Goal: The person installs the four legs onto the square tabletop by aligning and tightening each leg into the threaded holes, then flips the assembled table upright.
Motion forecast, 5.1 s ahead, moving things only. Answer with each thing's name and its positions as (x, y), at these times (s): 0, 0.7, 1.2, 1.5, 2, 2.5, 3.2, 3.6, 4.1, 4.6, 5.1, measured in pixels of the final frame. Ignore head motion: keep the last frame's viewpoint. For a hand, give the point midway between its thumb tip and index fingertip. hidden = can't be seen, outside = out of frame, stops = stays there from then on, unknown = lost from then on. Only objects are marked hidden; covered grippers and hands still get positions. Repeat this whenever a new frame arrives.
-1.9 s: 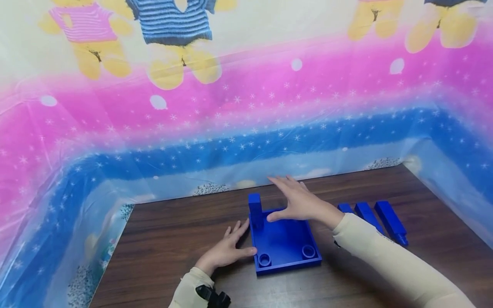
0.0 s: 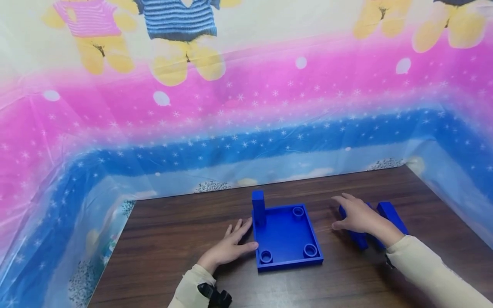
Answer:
blue square table leg: (355, 231) (355, 231) (353, 225) (351, 226) (354, 220) (343, 216) (307, 210) (283, 216) (271, 220) (266, 223) (267, 231)
right hand: (322, 209) (325, 216) (327, 219) (328, 220) (329, 214) (318, 209) (287, 209) (271, 211) (258, 223) (255, 231) (256, 239)

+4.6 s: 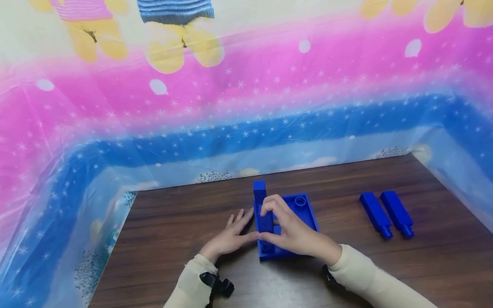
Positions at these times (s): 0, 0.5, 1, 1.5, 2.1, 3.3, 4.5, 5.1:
blue square table leg: (266, 226) (267, 231) (267, 236) stops
right hand: (256, 223) (257, 231) (264, 231) (257, 226) (257, 228) (258, 224) stops

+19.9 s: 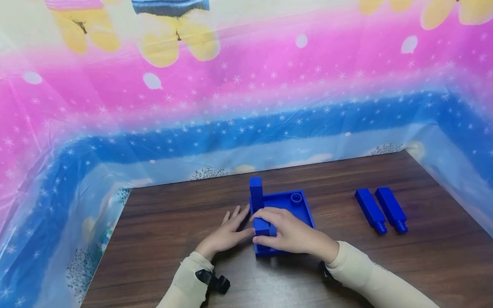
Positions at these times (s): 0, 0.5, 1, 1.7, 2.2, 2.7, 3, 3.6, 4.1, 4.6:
right hand: (247, 227) (247, 229) (246, 227) (246, 228) (247, 227) (247, 225) (273, 190) (304, 169) (321, 168) (333, 179)

